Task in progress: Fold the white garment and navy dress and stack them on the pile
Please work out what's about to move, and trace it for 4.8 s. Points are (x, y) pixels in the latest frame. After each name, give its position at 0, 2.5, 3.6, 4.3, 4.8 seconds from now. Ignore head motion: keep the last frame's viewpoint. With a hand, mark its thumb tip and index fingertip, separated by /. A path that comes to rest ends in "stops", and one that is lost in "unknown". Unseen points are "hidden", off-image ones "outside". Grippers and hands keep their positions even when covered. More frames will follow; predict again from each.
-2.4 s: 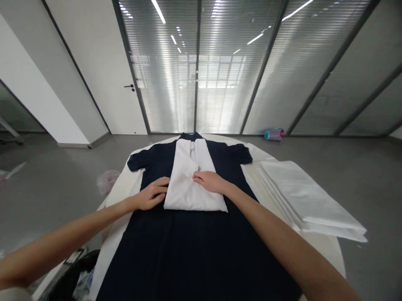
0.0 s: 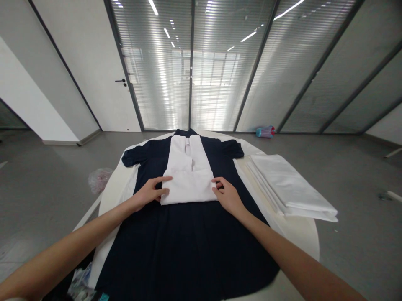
right hand: (214, 188)/(211, 184) (195, 141)/(199, 136) (204, 154)/(206, 155) (205, 164)/(206, 162) (215, 188)/(215, 181)

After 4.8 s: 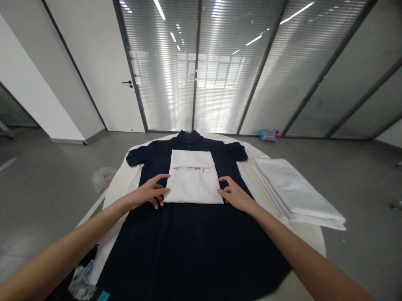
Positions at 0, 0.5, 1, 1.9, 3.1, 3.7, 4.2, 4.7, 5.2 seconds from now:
white garment: (193, 177) (193, 178) (192, 178) (193, 177) (193, 179) (191, 170) (192, 166) (192, 160) (191, 162)
left hand: (171, 189)/(170, 177) (171, 193)/(172, 185) (194, 164)/(200, 160) (178, 169)/(179, 169) (170, 179)/(185, 175) (170, 186)/(179, 173) (173, 170)/(173, 172) unknown
right hand: (218, 190)/(218, 183) (218, 194)/(215, 186) (205, 208)/(200, 196) (211, 170)/(207, 167) (211, 211)/(205, 195) (211, 172)/(209, 172) (213, 175)/(209, 175) (210, 160)/(210, 162) (196, 150)/(195, 149)

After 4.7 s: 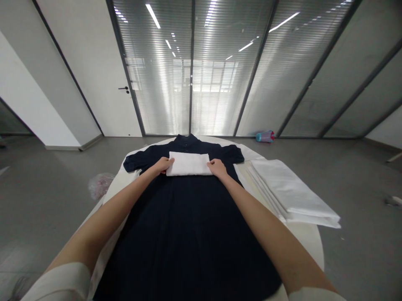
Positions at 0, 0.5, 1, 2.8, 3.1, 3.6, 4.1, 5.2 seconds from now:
white garment: (189, 164) (188, 166) (189, 165) (196, 165) (211, 156) (288, 178) (282, 178) (284, 190)
right hand: (208, 163)/(208, 166) (193, 153)/(193, 153) (198, 155)/(201, 154) (211, 165)/(215, 161) (225, 160)/(236, 145) (301, 194)/(302, 190) (293, 176)/(295, 174) (276, 167)/(276, 163)

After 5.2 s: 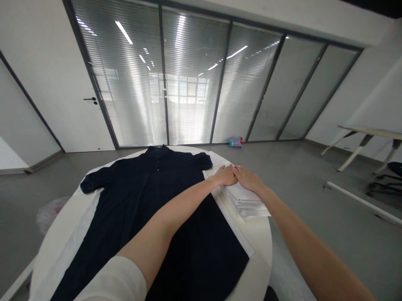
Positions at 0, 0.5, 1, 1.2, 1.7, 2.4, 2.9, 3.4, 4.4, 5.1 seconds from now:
navy dress: (150, 205) (149, 228) (148, 215) (145, 213) (150, 211) (150, 211) (150, 212) (155, 206) (150, 208) (149, 206)
left hand: (238, 177)/(242, 173) (117, 166)/(113, 162) (91, 175)/(87, 172) (102, 160)/(99, 157) (162, 160)/(161, 162) (151, 160)/(152, 156) (139, 168)/(138, 164) (152, 153)/(148, 145) (148, 158)/(152, 156) (153, 159)/(157, 153)
right hand: (233, 169)/(235, 166) (206, 155)/(209, 151) (204, 159)/(212, 157) (202, 155)/(206, 150) (178, 162)/(177, 159) (175, 166)/(178, 161) (173, 166)/(177, 161) (173, 167)/(177, 161) (158, 160)/(163, 155) (156, 159)/(163, 153)

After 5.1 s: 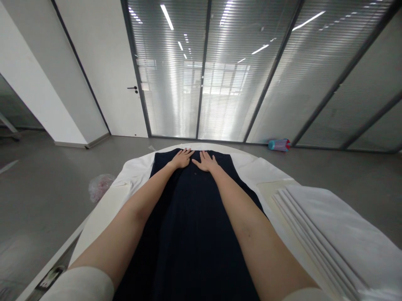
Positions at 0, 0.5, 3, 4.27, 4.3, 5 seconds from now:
navy dress: (192, 234) (192, 236) (196, 251) (191, 286) (190, 287) (197, 290)
left hand: (189, 158)/(194, 151) (191, 158)/(193, 151) outside outside/(141, 274) outside/(136, 276) outside
right hand: (193, 159)/(200, 152) (192, 159)/(201, 153) (221, 170)/(225, 160) outside/(217, 256) outside/(222, 262) outside

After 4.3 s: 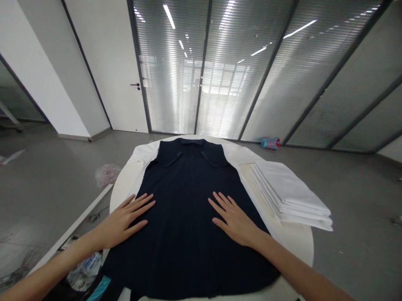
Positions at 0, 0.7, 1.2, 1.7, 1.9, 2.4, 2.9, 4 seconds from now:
left hand: (145, 222)/(156, 203) (108, 268)/(132, 260) unknown
right hand: (212, 220)/(208, 200) (269, 244)/(276, 245) (271, 242)/(280, 252) (275, 244)/(286, 259) (274, 244)/(281, 253) (274, 244)/(279, 248) (278, 242)/(284, 253) (290, 247)/(299, 254)

